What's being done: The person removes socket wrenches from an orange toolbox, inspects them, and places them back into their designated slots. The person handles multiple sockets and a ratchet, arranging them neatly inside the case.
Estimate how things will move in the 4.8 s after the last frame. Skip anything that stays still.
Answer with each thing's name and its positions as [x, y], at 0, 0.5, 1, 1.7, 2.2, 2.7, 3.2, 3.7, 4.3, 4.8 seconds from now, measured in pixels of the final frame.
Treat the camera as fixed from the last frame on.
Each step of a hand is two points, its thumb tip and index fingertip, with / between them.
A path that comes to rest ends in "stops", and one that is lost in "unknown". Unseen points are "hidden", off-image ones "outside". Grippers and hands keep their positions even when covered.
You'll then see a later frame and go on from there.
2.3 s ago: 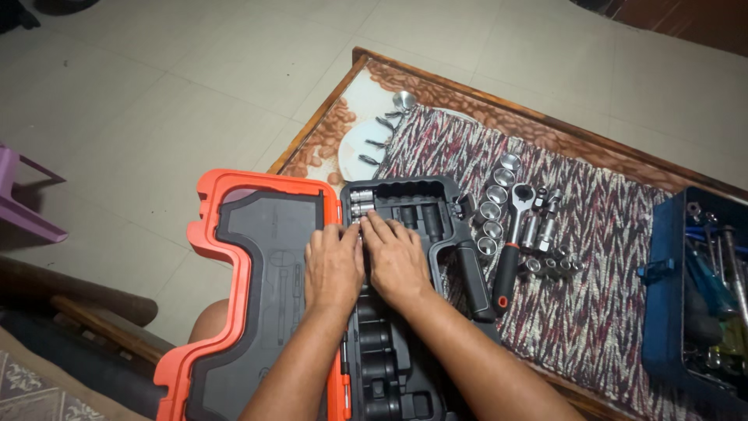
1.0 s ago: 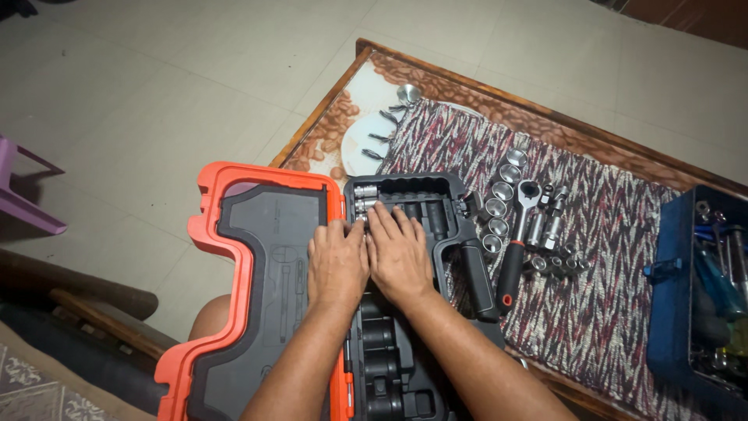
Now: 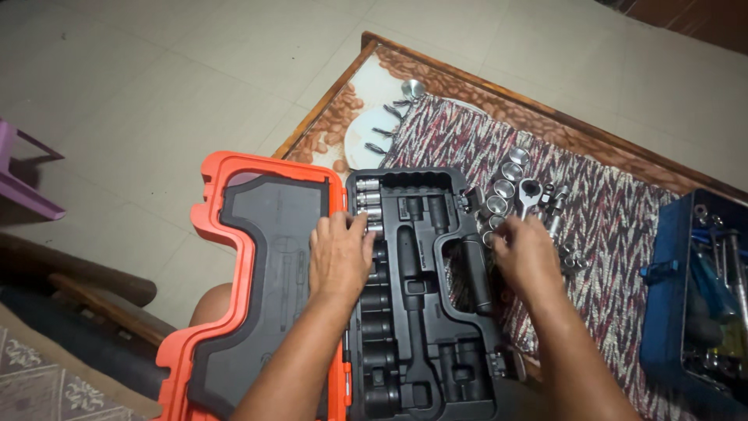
chrome socket: [491, 240] [494, 242] [387, 246] [376, 250] stops
left hand: [372, 236]/[365, 216] [375, 237]/[363, 229] [352, 226]/[355, 215] [361, 232]/[357, 217] [364, 233]/[358, 216] [358, 228]/[357, 211] [358, 231]/[357, 214] [348, 228]/[351, 208] [357, 231]/[359, 216] [354, 232]/[356, 215]
right hand: [492, 242]/[500, 239] [505, 243]/[505, 241] [400, 240]/[395, 244] [385, 245]/[385, 252] [385, 249]/[388, 248] [370, 260]/[372, 220] [366, 248]/[369, 211] [400, 282]/[406, 250] [391, 244]/[392, 243] [384, 248]/[379, 252]

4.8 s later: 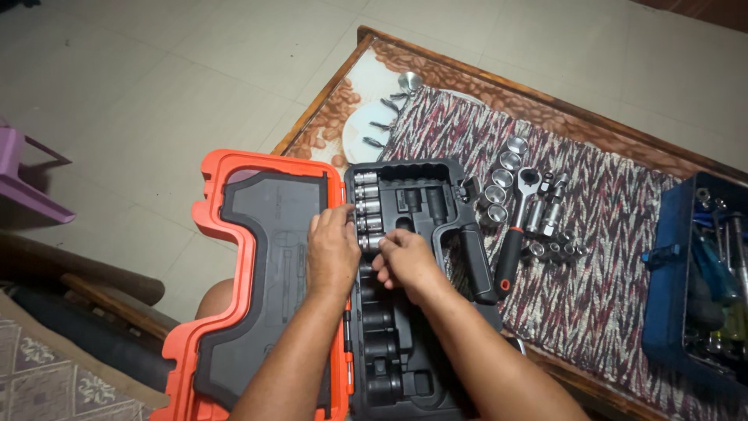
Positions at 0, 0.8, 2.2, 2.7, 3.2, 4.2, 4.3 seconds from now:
chrome socket: [370, 243] [374, 264] stops
chrome socket: [494, 215] [494, 215] [491, 212] [493, 214] [400, 212] [371, 216] [372, 214]
left hand: [350, 225]/[352, 208] [350, 223]/[352, 208] [367, 230]/[360, 219] [367, 231]/[361, 216] [365, 219]/[362, 211] [373, 232]/[361, 205] [375, 233]/[362, 206]
right hand: [381, 240]/[376, 245] [389, 265]/[382, 265] [489, 208]/[489, 201] [491, 223]/[498, 216] [413, 197]/[403, 203] [369, 226]/[372, 208] [371, 222]/[373, 208]

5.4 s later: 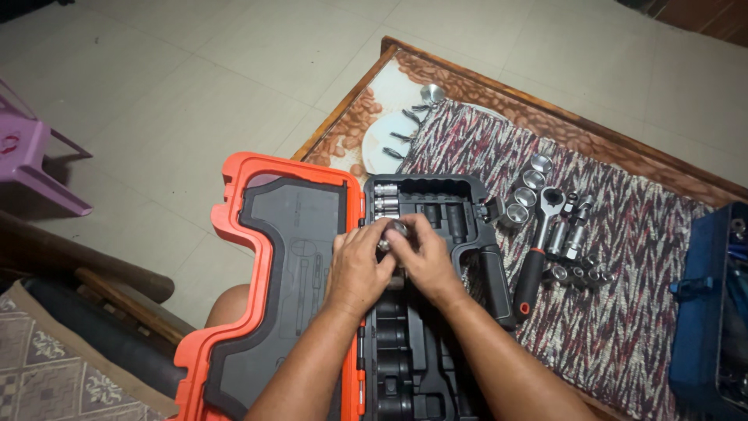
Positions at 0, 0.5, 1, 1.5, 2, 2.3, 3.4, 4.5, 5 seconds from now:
chrome socket: [393, 234] [386, 231] [384, 235] [391, 232] [409, 228] [388, 232] [382, 240] [382, 245] [379, 245]
left hand: [399, 248]/[389, 216] [466, 356]/[471, 335] [518, 363]/[521, 339] [506, 344]/[509, 320] [411, 229]/[405, 209] [384, 246]/[371, 225] [371, 240]/[371, 218] [372, 240]/[364, 215] [362, 235]/[364, 214]
right hand: [392, 235]/[397, 225] [393, 226]/[394, 221] [392, 228]/[394, 221] [398, 226]/[400, 221] [387, 235]/[402, 218] [381, 242]/[396, 217] [375, 252]/[379, 223] [373, 260]/[385, 228] [374, 260]/[380, 230]

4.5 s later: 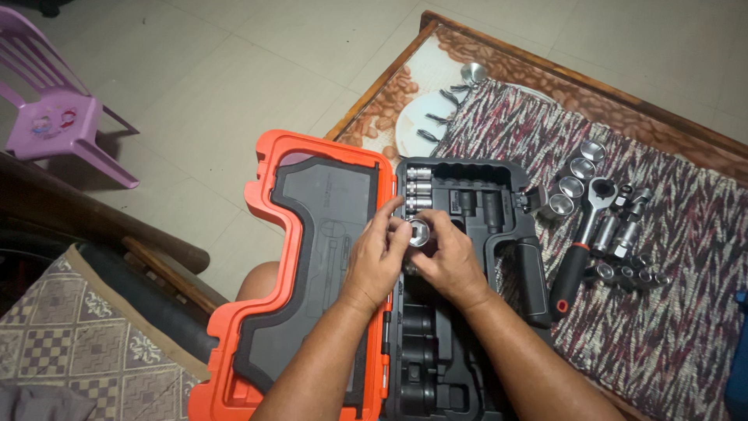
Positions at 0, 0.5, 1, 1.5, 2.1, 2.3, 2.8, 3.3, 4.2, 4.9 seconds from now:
left hand: [407, 227]/[400, 201] [397, 221]/[399, 200] [395, 219]/[399, 201] [392, 220]/[394, 198] [406, 223]/[386, 193] [408, 225]/[385, 193] [412, 228]/[383, 194] [392, 218]/[380, 194] [408, 243]/[403, 208] [411, 245]/[412, 216]
right hand: [407, 247]/[421, 215] [408, 247]/[416, 217] [407, 247]/[415, 218] [405, 247]/[413, 218] [408, 249]/[415, 213] [408, 250]/[414, 214] [406, 248]/[416, 219] [416, 259]/[420, 230] [419, 258]/[426, 234] [437, 244]/[424, 232]

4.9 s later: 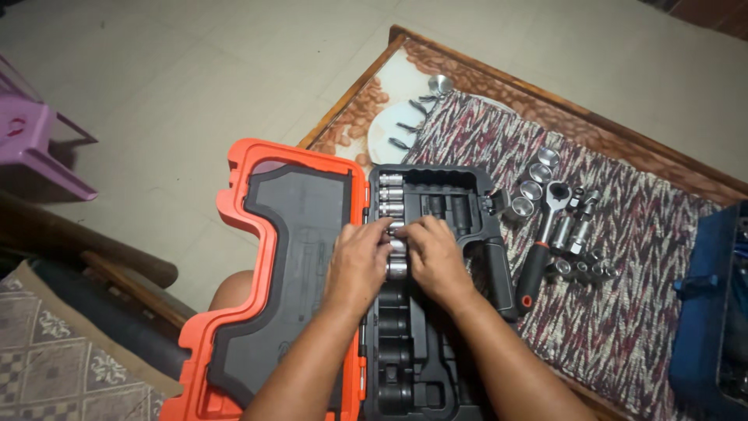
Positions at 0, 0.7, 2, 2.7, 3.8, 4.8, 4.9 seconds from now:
chrome socket: [520, 208] [520, 208] [393, 226] [395, 228] [395, 231] stops
left hand: [389, 247]/[389, 218] [400, 254]/[395, 222] [399, 238]/[387, 214] [384, 253]/[390, 212] [404, 251]/[392, 221] [412, 244]/[392, 230] [414, 244]/[392, 230]
right hand: [414, 246]/[401, 235] [447, 214]/[449, 201] [419, 214]/[408, 217] [389, 247]/[400, 213] [407, 228]/[402, 212] [421, 219]/[403, 226] [422, 219]/[403, 226]

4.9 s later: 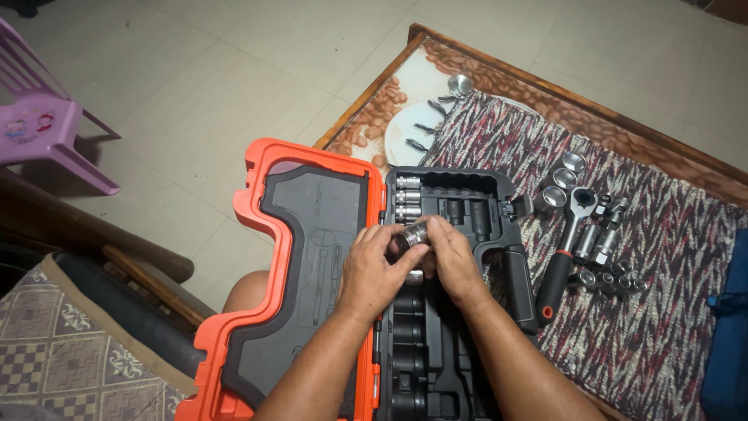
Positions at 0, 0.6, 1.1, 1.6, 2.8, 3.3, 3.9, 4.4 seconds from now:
chrome socket: [411, 236] [411, 234] [409, 225] [428, 248] [428, 256] [413, 292] [408, 291] [407, 297]
left hand: [425, 249]/[402, 233] [420, 246]/[405, 227] [410, 242]/[399, 213] [397, 229]/[389, 204] [430, 280]/[426, 238] [414, 310]/[416, 269] [390, 288]/[396, 257] [409, 291]/[407, 254]
right hand: [434, 222]/[414, 229] [439, 219]/[417, 224] [427, 222]/[423, 219] [447, 241]/[440, 245] [445, 248]/[442, 254] [426, 284]/[431, 273] [421, 289]/[426, 285] [448, 279]/[445, 272]

